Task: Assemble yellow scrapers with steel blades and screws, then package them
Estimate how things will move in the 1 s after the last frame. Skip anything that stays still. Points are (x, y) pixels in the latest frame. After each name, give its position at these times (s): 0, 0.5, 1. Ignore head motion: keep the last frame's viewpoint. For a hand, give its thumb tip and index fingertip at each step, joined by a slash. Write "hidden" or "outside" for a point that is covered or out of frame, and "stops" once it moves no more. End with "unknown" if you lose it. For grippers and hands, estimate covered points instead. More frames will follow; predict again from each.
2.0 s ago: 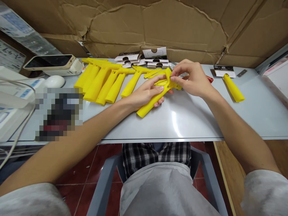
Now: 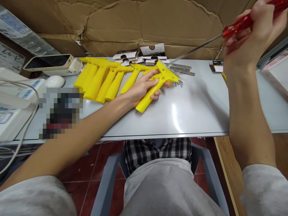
red-handled screwdriver: (227, 32) (225, 34) (217, 38)
right hand: (193, 34)/(204, 29) (259, 9)/(249, 9) (250, 3)/(246, 18)

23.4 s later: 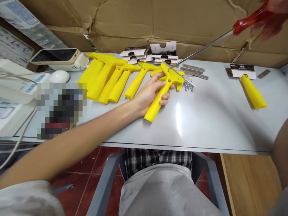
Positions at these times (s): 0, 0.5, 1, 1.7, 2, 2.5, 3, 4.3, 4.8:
yellow scraper: (164, 92) (163, 94) (162, 90) (170, 86) (182, 75) (188, 78) (190, 78) (199, 70) (194, 72)
red-handled screwdriver: hidden (214, 68) (208, 75) (211, 75) stops
black and white packaging card: (163, 48) (163, 48) (163, 48) (163, 48) (163, 48) (166, 47) (168, 47) (177, 82) (178, 86)
left hand: (170, 83)/(168, 73) (174, 86)/(173, 79) (172, 80)/(169, 75) (178, 75)/(172, 72) (190, 70)/(181, 72) unknown

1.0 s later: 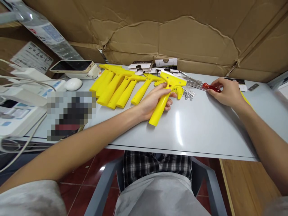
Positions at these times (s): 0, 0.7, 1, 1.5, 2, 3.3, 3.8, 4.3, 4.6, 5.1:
yellow scraper: (165, 98) (172, 95) (182, 86) (188, 89) (189, 89) (196, 82) (192, 84) (206, 72) (234, 68) (207, 80)
black and white packaging card: (166, 62) (166, 62) (166, 62) (168, 62) (169, 62) (178, 92) (179, 95) (180, 90) (182, 92) (183, 95)
left hand: (174, 90)/(171, 86) (180, 86)/(174, 84) (189, 82)/(181, 83) unknown
right hand: (209, 92)/(211, 87) (176, 102)/(175, 100) (178, 95)/(179, 91) (187, 93)/(183, 93) (188, 94)/(183, 93) (191, 87)/(191, 88) (187, 91)/(188, 90) (198, 81)/(197, 82) (212, 70)/(211, 74) (194, 81)/(189, 89)

